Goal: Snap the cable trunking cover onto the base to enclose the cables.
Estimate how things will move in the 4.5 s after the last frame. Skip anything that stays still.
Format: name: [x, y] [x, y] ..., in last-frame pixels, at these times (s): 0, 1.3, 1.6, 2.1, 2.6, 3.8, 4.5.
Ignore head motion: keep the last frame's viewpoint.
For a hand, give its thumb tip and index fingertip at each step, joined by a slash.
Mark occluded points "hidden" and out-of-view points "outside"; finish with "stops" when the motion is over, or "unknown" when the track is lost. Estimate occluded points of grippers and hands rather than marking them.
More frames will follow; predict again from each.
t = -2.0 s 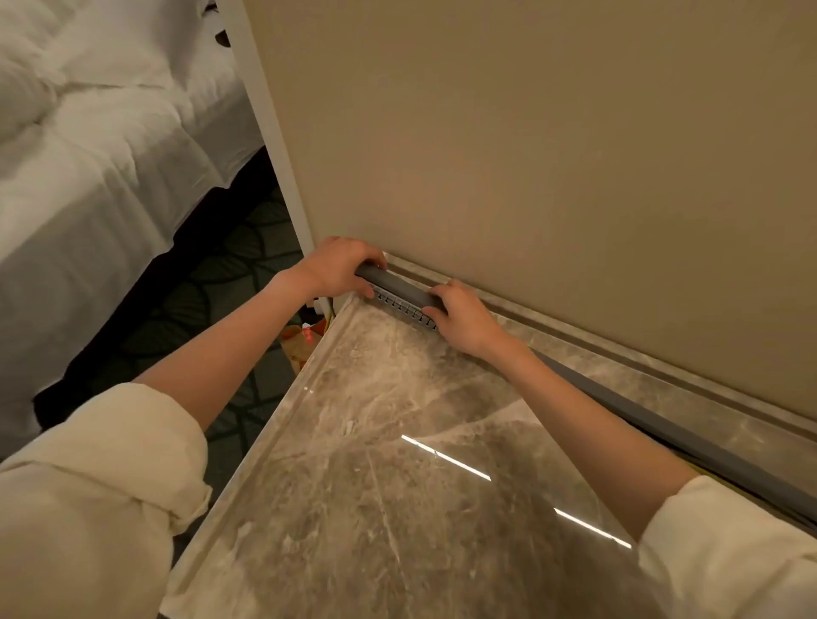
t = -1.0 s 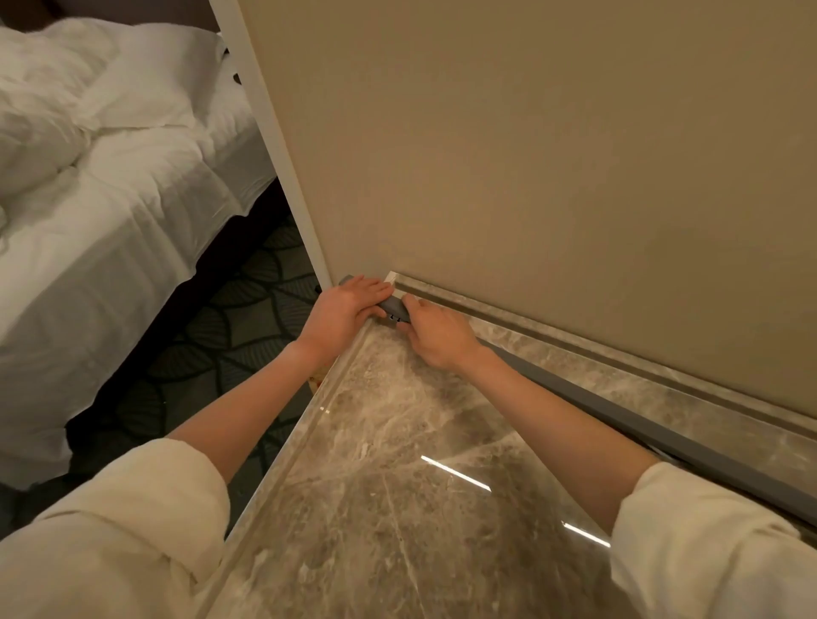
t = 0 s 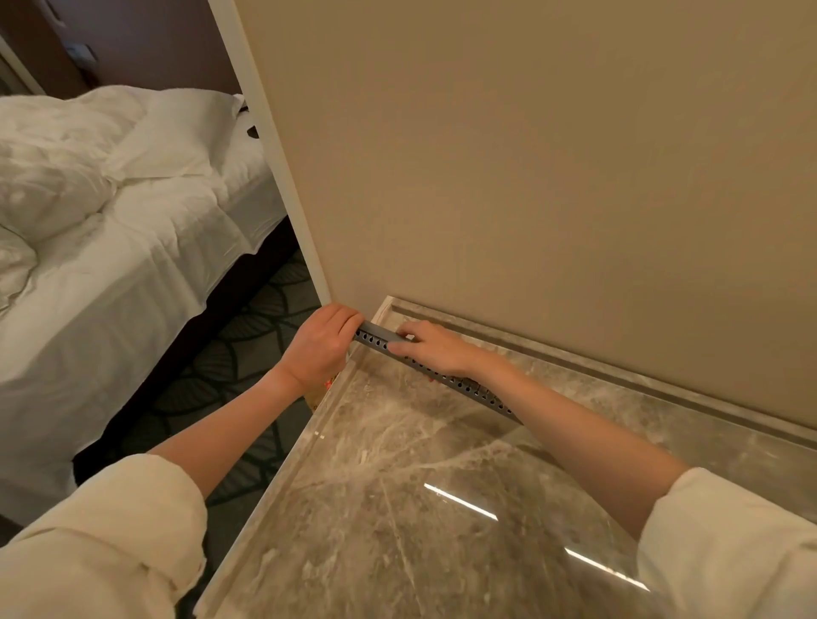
grey slotted cable trunking: [523, 413] [510, 416] [518, 423] [528, 433] [525, 441] [535, 422] [518, 422]
left hand: [350, 334]/[357, 319] [346, 338]/[356, 325] [364, 314]/[352, 340] [364, 336]/[347, 346] [368, 327]/[345, 353] [373, 317]/[340, 346] [347, 359]/[359, 340]
right hand: [385, 340]/[396, 352] [388, 339]/[383, 362] [383, 353]/[378, 380] [388, 353]/[378, 377] [386, 361]/[379, 366] [396, 340]/[392, 375] [393, 356]/[390, 383]

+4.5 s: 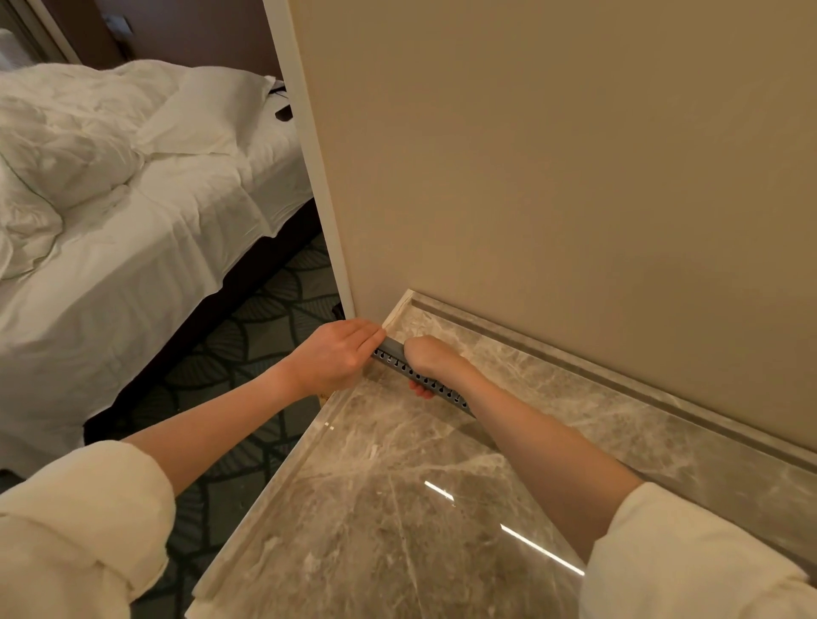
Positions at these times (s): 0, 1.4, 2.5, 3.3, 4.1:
grey slotted cable trunking: [536, 431] [575, 451] [722, 526] [725, 501] [755, 449]
left hand: [364, 351]/[377, 332] [404, 380]/[413, 334] [640, 494]/[641, 478] [641, 471]/[634, 451] [624, 402]/[642, 390]
right hand: [410, 351]/[406, 379] [498, 349]/[493, 376] [772, 575]/[791, 551] [784, 541]/[801, 524] outside

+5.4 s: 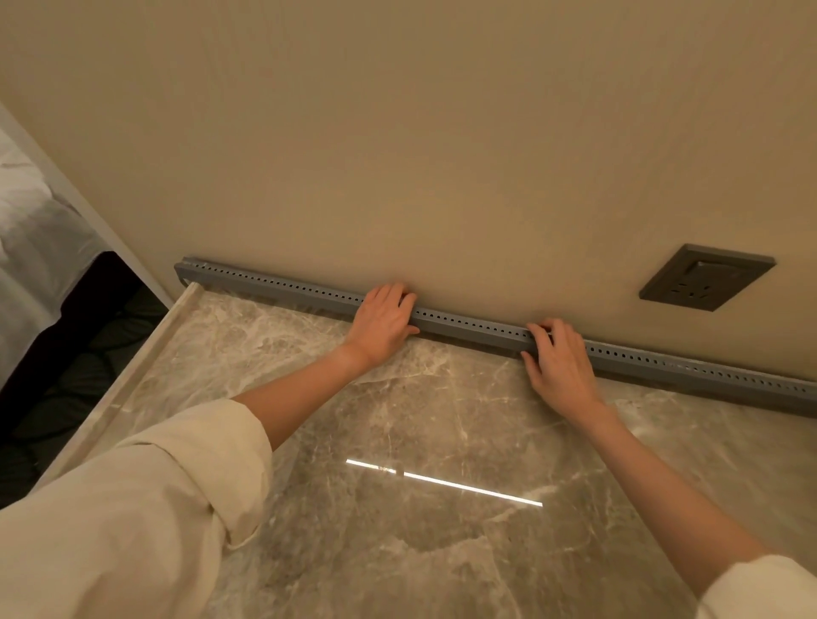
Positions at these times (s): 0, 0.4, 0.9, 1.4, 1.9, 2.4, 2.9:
grey slotted cable trunking: [485, 333] [491, 343] [483, 346] [489, 340] [496, 326] stops
left hand: [417, 327]/[407, 299] [443, 343]/[439, 318] [548, 372]/[543, 345] [532, 357]/[534, 343] [534, 337]/[535, 321] [537, 345]/[539, 323] [548, 353]/[543, 321]
right hand: [527, 354]/[535, 329] [539, 364]/[556, 337] [776, 424]/[793, 435] outside outside [797, 360]/[784, 382] [761, 355]/[763, 391]

